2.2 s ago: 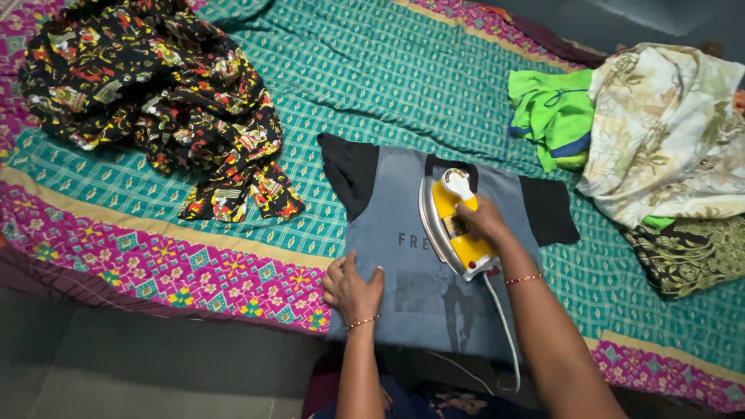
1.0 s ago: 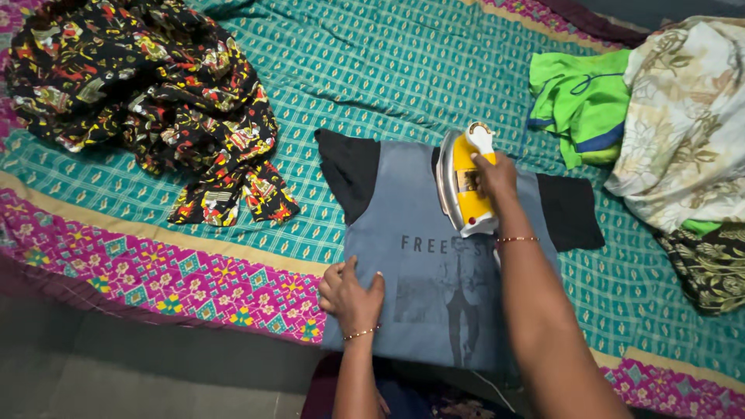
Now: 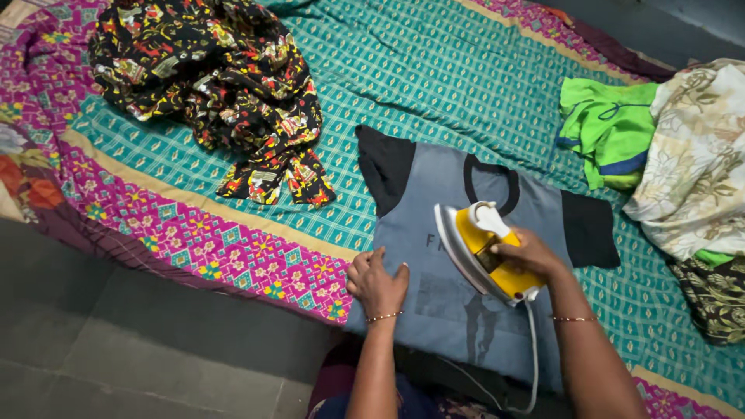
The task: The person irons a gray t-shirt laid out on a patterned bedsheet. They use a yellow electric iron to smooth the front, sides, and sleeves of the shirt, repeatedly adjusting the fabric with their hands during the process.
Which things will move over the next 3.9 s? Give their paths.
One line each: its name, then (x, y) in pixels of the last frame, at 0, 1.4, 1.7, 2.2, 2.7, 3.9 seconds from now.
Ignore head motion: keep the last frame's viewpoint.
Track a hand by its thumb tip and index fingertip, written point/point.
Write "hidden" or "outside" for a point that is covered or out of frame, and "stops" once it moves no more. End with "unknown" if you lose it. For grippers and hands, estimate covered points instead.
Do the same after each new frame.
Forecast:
yellow electric iron: (487, 253) (439, 202) (428, 208) (407, 181) (382, 168) (390, 232)
left hand: (404, 268)/(381, 251) (356, 181)/(346, 179) (347, 194)/(344, 182) (347, 194)/(343, 176) (341, 238)/(315, 208) (297, 255)/(265, 236)
right hand: (493, 248)/(492, 242) (444, 202)/(443, 188) (439, 204)/(435, 192) (415, 178)/(415, 168) (385, 160)/(388, 152) (390, 225)/(392, 226)

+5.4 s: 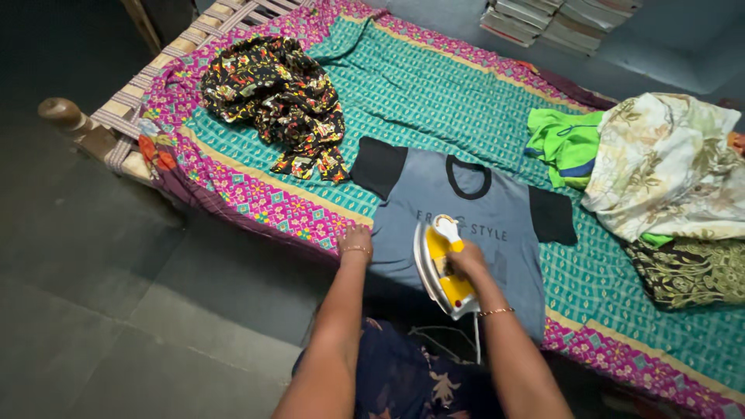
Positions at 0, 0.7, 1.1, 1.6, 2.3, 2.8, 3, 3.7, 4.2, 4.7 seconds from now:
yellow electric iron: (445, 267) (464, 272) (457, 248) (486, 270) (509, 270) (500, 245) (506, 252) (615, 318) (629, 336) (629, 336)
gray t-shirt with black sleeves: (459, 235) (459, 235) (459, 235) (459, 235) (459, 235) (459, 235) (459, 235) (459, 235) (467, 240) (491, 281)
left hand: (365, 239)/(362, 228) (396, 268)/(397, 238) (397, 270)/(396, 237) (397, 270)/(396, 236) (448, 263)/(428, 233) (443, 260)/(426, 234) (444, 260)/(427, 233) (395, 258)/(375, 238) (400, 275)/(385, 263) (455, 285)/(462, 264)
right hand: (450, 254)/(451, 251) (469, 263)/(470, 261) (460, 242)/(460, 238) (488, 263)/(490, 262) (510, 247)/(508, 260) (498, 224)/(499, 237) (504, 233)/(509, 241) (623, 294)/(648, 308) (542, 307)/(564, 292) (484, 285)/(487, 247)

